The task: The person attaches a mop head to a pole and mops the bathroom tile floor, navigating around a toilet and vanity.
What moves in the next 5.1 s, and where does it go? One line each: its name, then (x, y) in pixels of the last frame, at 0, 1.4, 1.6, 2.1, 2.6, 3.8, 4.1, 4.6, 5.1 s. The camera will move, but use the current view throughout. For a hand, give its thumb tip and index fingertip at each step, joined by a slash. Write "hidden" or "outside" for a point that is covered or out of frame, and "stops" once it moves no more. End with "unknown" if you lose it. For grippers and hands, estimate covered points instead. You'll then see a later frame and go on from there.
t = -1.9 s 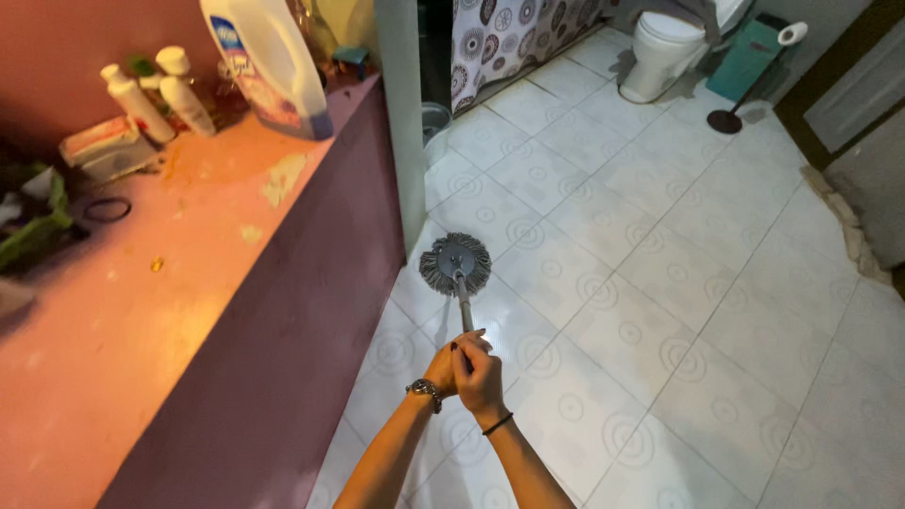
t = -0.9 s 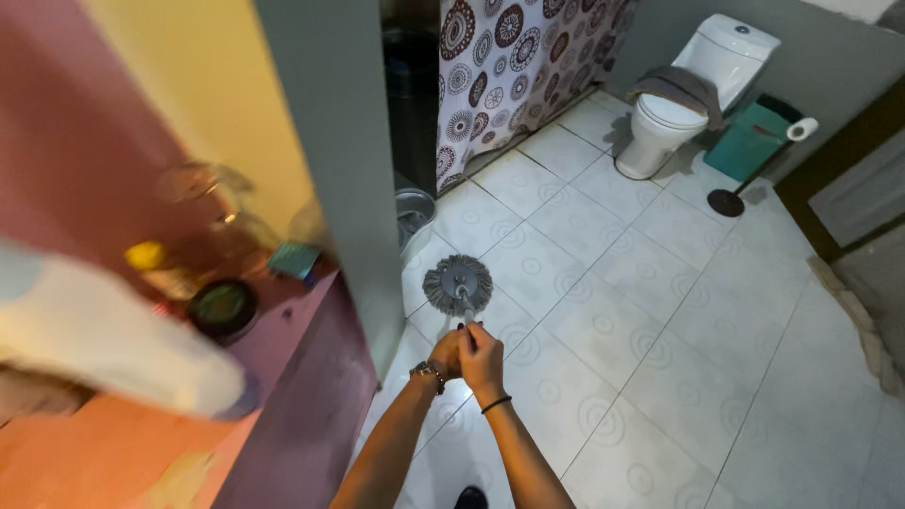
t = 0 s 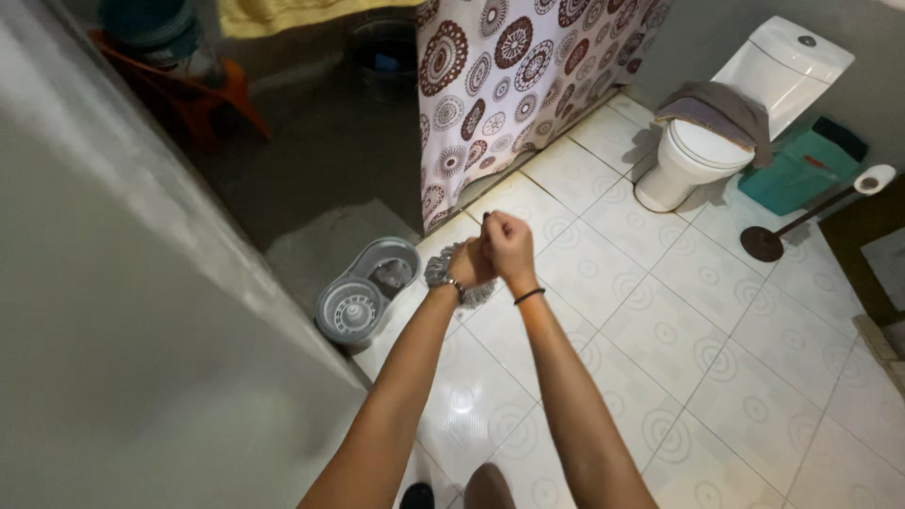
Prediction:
spin mop with metal pole and round gray head: (477, 257) (444, 113) (407, 103) (383, 120) (390, 143) (356, 168) (331, 191) (330, 219) (296, 224)
left hand: (499, 260)/(491, 257) outside (407, 39)/(386, 12) (380, 71)/(364, 46) (397, 117)/(381, 100) (366, 149)/(345, 139) (346, 185)/(338, 191) (353, 219)/(343, 225) (338, 234)/(335, 240)
right hand: (490, 217)/(488, 238) (437, 153)/(437, 135) (402, 133)/(399, 108) (381, 152)/(375, 128) (396, 179)/(388, 158) (361, 208)/(355, 196) (340, 219)/(339, 212) (352, 249)/(343, 233) (344, 256)/(343, 245)

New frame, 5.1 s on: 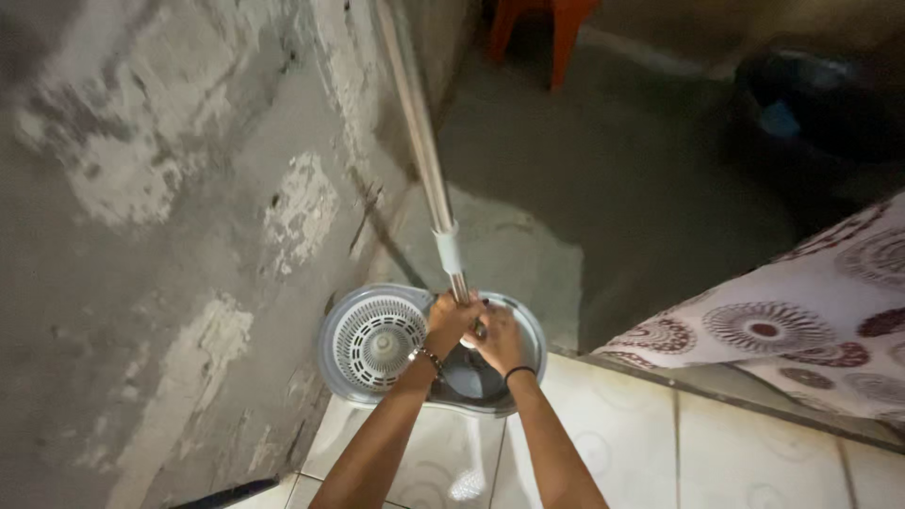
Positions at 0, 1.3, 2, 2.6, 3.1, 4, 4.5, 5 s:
spin mop with metal pole and round gray head: (448, 247) (456, 206) (488, 194) (497, 170) (508, 207) (547, 186) (523, 242) (295, 234)
gray spin mop bucket with wringer basket: (428, 351) (446, 339) (472, 289) (468, 285) (438, 316) stops
left hand: (480, 305)/(473, 304) (441, 380)/(418, 375) (468, 315)/(441, 307) (453, 311)/(444, 318) (534, 222)/(495, 149) (625, 192)/(615, 101) (515, 272)/(510, 233) (412, 255)/(386, 205)
right hand: (463, 333)/(476, 319) (461, 310)/(468, 301) (488, 285)/(497, 272) (497, 266)/(505, 253) (495, 243)/(505, 229) (526, 209)/(538, 181) (493, 258)/(507, 162) unknown

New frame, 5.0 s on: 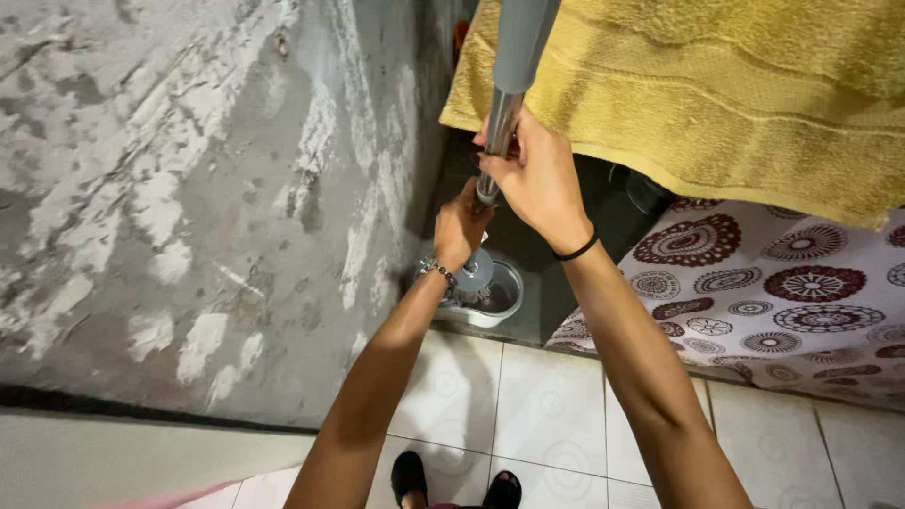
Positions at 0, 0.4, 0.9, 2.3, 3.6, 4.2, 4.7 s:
spin mop with metal pole and round gray head: (488, 184) (454, 207) (427, 213) (456, 101) (466, 160) (461, 135) (463, 162)
left hand: (493, 207)/(484, 189) (460, 227)/(452, 211) (438, 225)/(427, 210) (465, 115)/(463, 103) (469, 175)/(474, 167) (473, 158)/(470, 144) (468, 180)/(468, 168)
right hand: (485, 160)/(488, 129) (449, 192)/(448, 168) (418, 198)/(415, 174) (442, 94)/(446, 93) (457, 162)/(467, 156) (448, 120)/(454, 111) (453, 153)/(458, 153)

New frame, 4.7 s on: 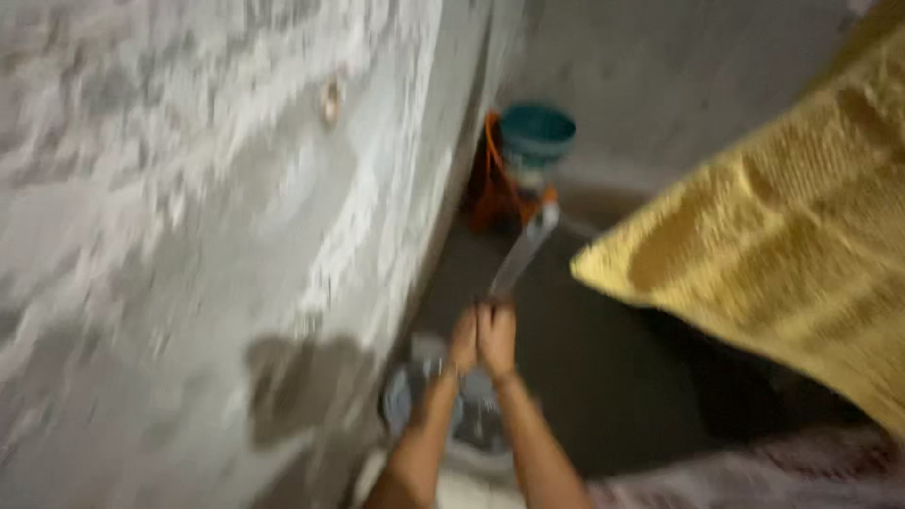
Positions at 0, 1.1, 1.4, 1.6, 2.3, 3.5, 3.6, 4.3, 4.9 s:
spin mop with metal pole and round gray head: (489, 304) (512, 289) (491, 309) (491, 297) (499, 292) (464, 330) (464, 329) (514, 459) outside
left hand: (489, 320)/(492, 304) (511, 298)/(510, 290) (498, 321)/(498, 306) (502, 308)/(496, 288) (503, 327)/(494, 297) (472, 346)/(464, 318) (471, 337)/(468, 307) (518, 429)/(516, 400) outside
right hand: (482, 301)/(486, 299) (499, 287)/(503, 283) (481, 307)/(492, 298) (486, 282)/(498, 270) (487, 295)/(497, 289) (454, 326)/(465, 322) (453, 328)/(465, 319) (522, 470)/(541, 419) outside

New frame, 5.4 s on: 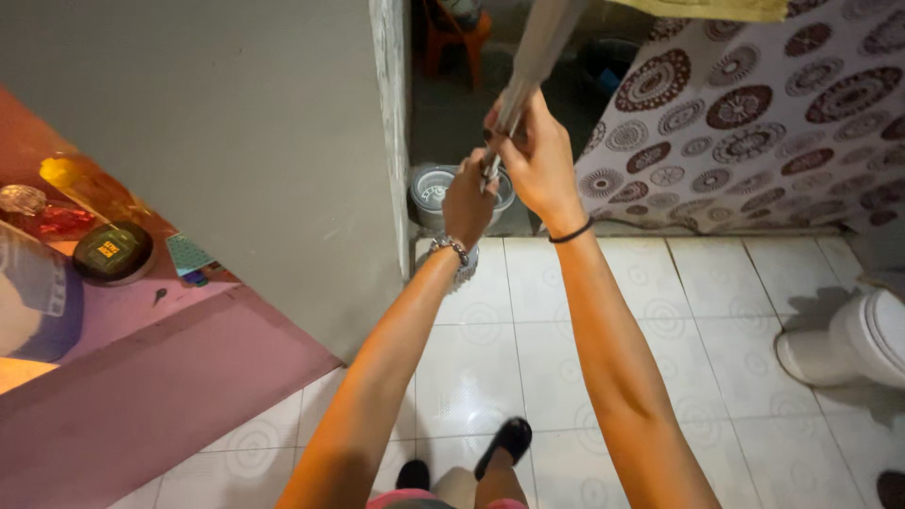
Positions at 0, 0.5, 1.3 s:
spin mop with metal pole and round gray head: (491, 163) (508, 299) (537, 331)
left hand: (494, 179)/(486, 157) (531, 322)/(522, 281) (552, 346)/(549, 334)
right hand: (501, 135)/(502, 91) (524, 306)/(533, 294) (560, 370)/(566, 361)

